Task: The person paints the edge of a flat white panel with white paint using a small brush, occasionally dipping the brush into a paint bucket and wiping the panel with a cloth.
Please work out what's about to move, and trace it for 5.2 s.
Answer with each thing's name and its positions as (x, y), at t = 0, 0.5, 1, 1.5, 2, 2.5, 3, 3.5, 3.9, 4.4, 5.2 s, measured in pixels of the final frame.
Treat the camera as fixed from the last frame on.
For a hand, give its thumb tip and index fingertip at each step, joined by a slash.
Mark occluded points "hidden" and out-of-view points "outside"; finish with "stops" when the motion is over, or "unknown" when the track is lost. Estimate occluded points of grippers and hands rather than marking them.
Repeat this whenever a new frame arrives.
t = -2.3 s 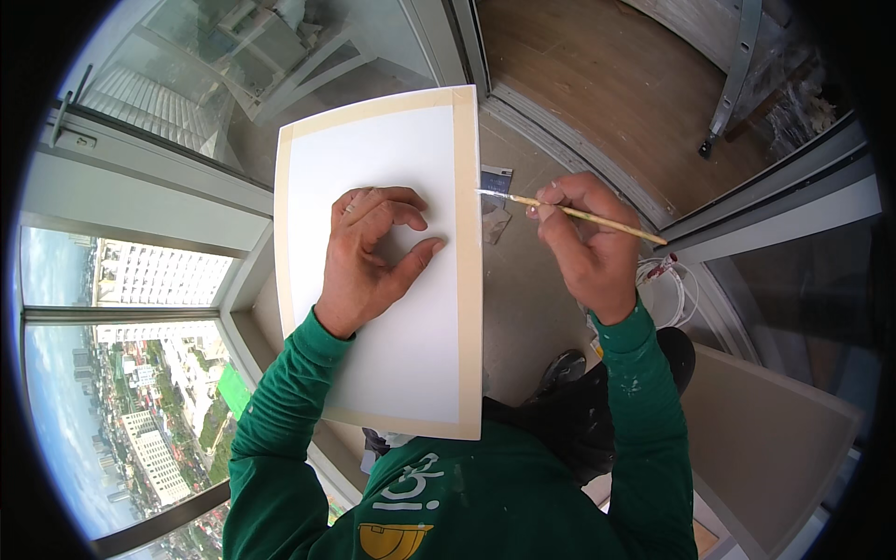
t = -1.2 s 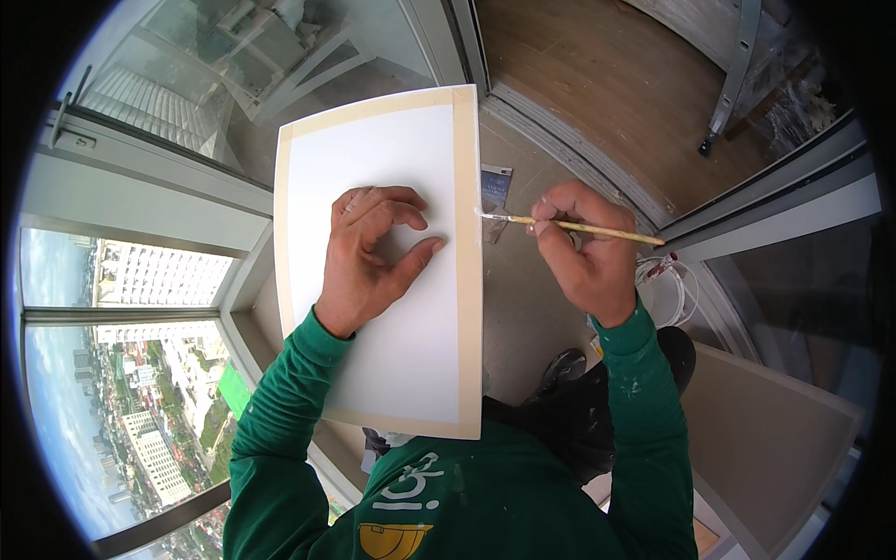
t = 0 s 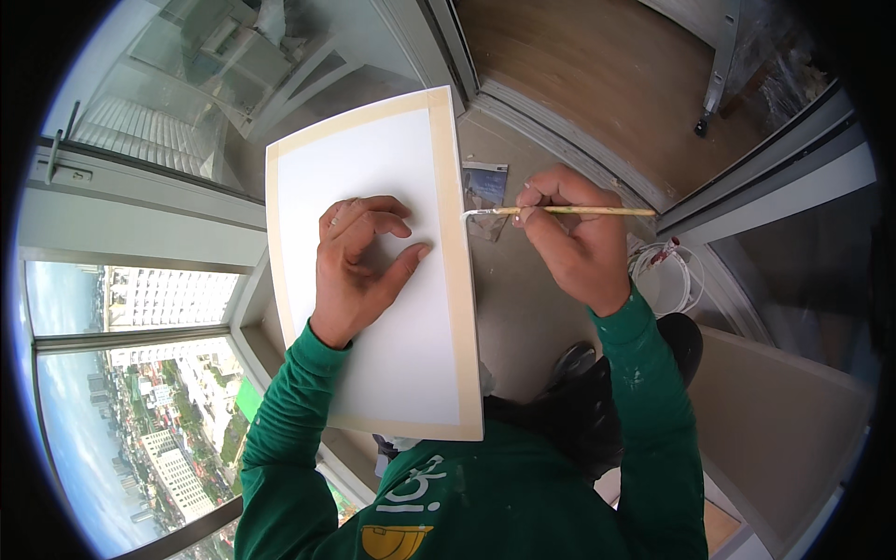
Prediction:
white panel with masking tape border: (375, 266) (374, 262) (375, 262) (382, 259) (389, 256) (386, 255) (377, 259) (375, 261) (366, 276) (350, 291) (345, 293)
small wooden-handled paintbrush: (559, 210) (558, 214) (559, 216) (557, 173) (522, 189) (519, 210) (518, 238) (620, 268) (711, 314) (655, 278) (645, 267)
left hand: (414, 253)/(397, 240) (415, 252)/(398, 236) (413, 253)/(398, 237) (404, 252)/(384, 237) (406, 249)/(392, 235) (410, 252)/(392, 235) (406, 257)/(387, 240) (397, 251)/(377, 236) (368, 254)/(352, 244) (344, 267)/(329, 260) (345, 269)/(330, 263)
right hand: (527, 210)/(530, 207) (525, 210)/(530, 209) (528, 218)/(531, 215) (548, 166)/(520, 137) (520, 192)/(496, 149) (514, 212)/(496, 173) (520, 244)/(492, 199) (631, 281)/(606, 231) (704, 303)/(701, 295) (647, 271)/(648, 276) (642, 272)/(645, 275)

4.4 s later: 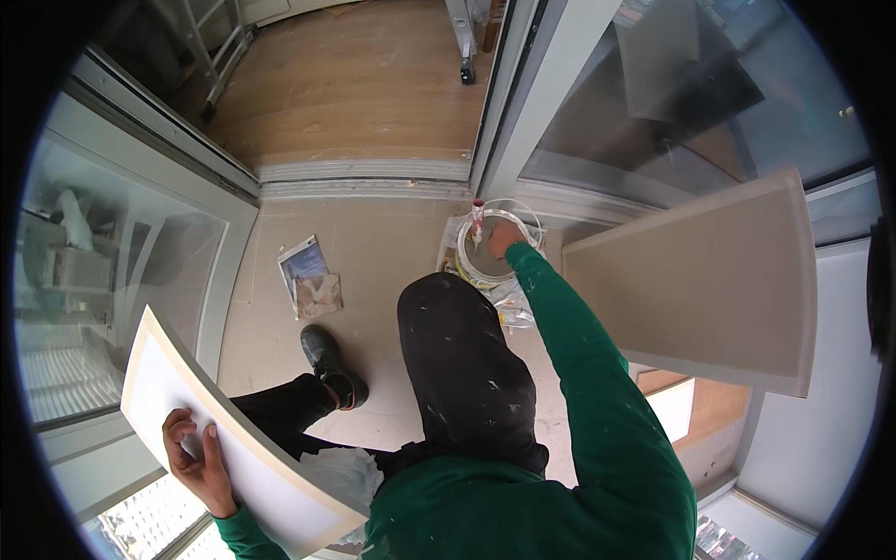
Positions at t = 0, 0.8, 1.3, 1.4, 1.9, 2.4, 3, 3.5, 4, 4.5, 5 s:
white panel with masking tape border: (224, 445) (223, 449) (222, 435) (221, 435) (220, 440) (223, 435) (217, 424) (215, 414) stops
small wooden-handled paintbrush: (501, 239) (488, 236) (541, 236) (543, 240) (552, 257) (616, 197) (305, 339) (333, 351) (330, 357) (329, 359) (323, 349)
left hand: (208, 430)/(194, 432) (210, 431)/(197, 433) (211, 423)/(197, 423) (213, 421)/(198, 422) (226, 406)/(205, 408) (231, 394)/(210, 396) (231, 387)/(211, 387) stops
right hand: (490, 239)/(495, 242) (487, 242)/(493, 242) (531, 239)/(528, 238) (535, 242)/(532, 240) (546, 257)/(543, 252) (618, 197)/(610, 184) (307, 352)/(291, 339) (319, 367)/(310, 361) (316, 375)/(309, 368) (315, 378)/(308, 372) (308, 364)/(304, 361)

